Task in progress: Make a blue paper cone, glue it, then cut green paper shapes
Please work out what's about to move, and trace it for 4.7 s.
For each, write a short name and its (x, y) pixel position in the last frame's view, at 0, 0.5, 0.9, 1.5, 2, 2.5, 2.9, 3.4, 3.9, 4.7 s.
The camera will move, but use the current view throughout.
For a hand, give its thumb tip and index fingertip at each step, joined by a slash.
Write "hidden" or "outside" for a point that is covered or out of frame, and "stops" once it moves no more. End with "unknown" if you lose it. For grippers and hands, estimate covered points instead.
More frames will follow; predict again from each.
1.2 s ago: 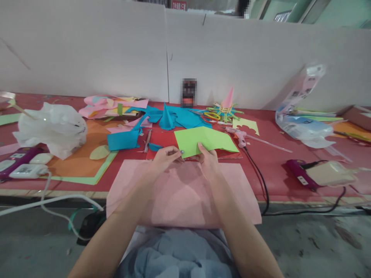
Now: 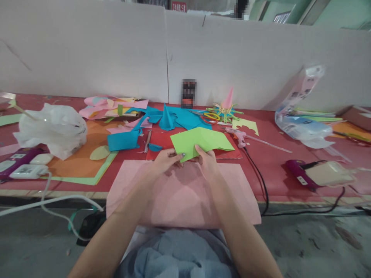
folded lime green paper sheet: (201, 141) (200, 141) (200, 141) (199, 142) (198, 141) (198, 124) (198, 130) stops
left hand: (186, 155)/(183, 158) (186, 154)/(181, 159) (185, 154)/(183, 157) (186, 156)/(185, 158) (184, 147)/(187, 150) (191, 132)/(192, 133) (191, 138)/(189, 140) stops
right hand: (196, 145)/(194, 142) (196, 146)/(194, 142) (197, 145)/(196, 141) (195, 147)/(195, 141) (194, 149)/(195, 157) (199, 130)/(199, 136) (199, 133)/(200, 141) (197, 134)/(196, 140) stops

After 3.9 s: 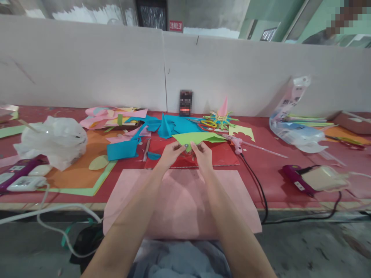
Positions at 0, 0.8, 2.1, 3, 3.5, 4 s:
folded lime green paper sheet: (197, 137) (196, 138) (196, 137) (190, 139) (190, 147) (190, 148)
left hand: (188, 146)/(188, 148) (187, 147)/(186, 150) (189, 149)/(187, 151) (174, 139)/(180, 139) (188, 153)/(190, 151) (179, 143)/(182, 147)

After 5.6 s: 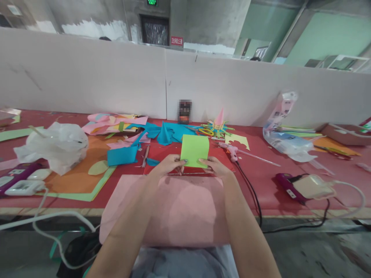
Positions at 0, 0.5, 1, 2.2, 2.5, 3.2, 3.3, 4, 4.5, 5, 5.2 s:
folded lime green paper sheet: (195, 149) (192, 152) (191, 154) (187, 157) (186, 160) (183, 158) (181, 155) (185, 157) (186, 162) (179, 158) (183, 163)
left hand: (188, 161)/(185, 165) (188, 160)/(188, 164) (184, 153)/(191, 163) (173, 145)/(180, 147) (185, 157)/(187, 155) (170, 146)/(175, 144) (166, 144)/(171, 143) (185, 162)/(187, 158) (174, 149)/(176, 147) (172, 147)/(173, 144) (177, 152)/(175, 147)
right hand: (201, 161)/(204, 163) (198, 163)/(198, 165) (198, 167)/(200, 169) (197, 171)/(202, 174) (196, 173)/(200, 177) (195, 177)/(202, 179) (195, 178)/(202, 180) (195, 171)/(197, 175) (196, 178)/(200, 180) (197, 178)/(206, 177) (198, 178)/(207, 176)

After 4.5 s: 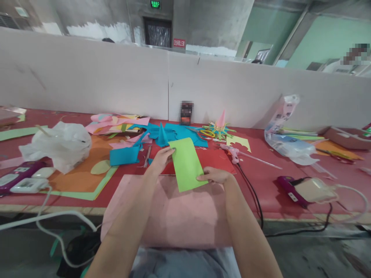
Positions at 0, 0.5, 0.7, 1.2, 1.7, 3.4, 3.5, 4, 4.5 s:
folded lime green paper sheet: (187, 163) (181, 159) (184, 164) (183, 160) (191, 163) (206, 161) (206, 162) (207, 165) (207, 166)
left hand: (176, 150)/(178, 148) (174, 148)/(175, 145) (179, 153)/(177, 148) (165, 146)/(165, 144) (162, 144)/(164, 143) (176, 160)/(174, 156) (177, 161)/(175, 157) (181, 166)/(181, 160) (178, 155)/(177, 158)
right hand: (197, 179)/(202, 181) (198, 179)/(207, 179) (199, 179)/(208, 178) (205, 179)/(215, 175) (216, 181)/(225, 178) (190, 144)/(191, 138) (188, 146)/(188, 140) (184, 149)/(185, 151) (183, 150)/(182, 151)

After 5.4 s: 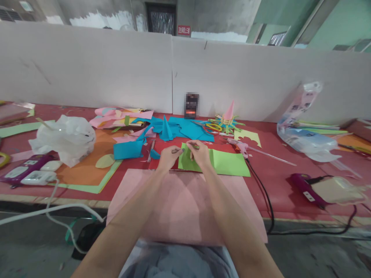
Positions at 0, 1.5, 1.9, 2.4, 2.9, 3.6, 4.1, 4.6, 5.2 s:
folded lime green paper sheet: (213, 161) (214, 162) (217, 165) (218, 167) (219, 167) (218, 168) (221, 169) (222, 170) (213, 163)
right hand: (189, 143)/(187, 144) (186, 144)/(186, 147) (191, 141)/(191, 144) (195, 140)/(194, 143) (196, 139)/(196, 142) (195, 140)/(194, 143) (200, 138)/(200, 141) (202, 137)/(201, 140) (186, 144)/(185, 148)

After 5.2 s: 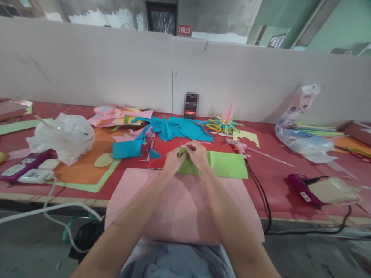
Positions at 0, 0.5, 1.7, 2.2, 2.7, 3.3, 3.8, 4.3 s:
folded lime green paper sheet: (212, 163) (212, 167) (220, 173) (220, 173) (222, 174) (221, 173) (220, 172) (218, 172)
left hand: (186, 153)/(185, 156) (187, 153)/(179, 160) (191, 155)/(186, 165) (189, 152)/(185, 163) (185, 150)/(185, 161) (186, 151)/(187, 158) (189, 151)/(188, 157) (191, 155)/(189, 162)
right hand: (186, 144)/(184, 147) (185, 144)/(184, 147) (203, 137)/(202, 140) (201, 138)/(200, 140) (206, 137)/(204, 140) (201, 138)/(200, 141) stops

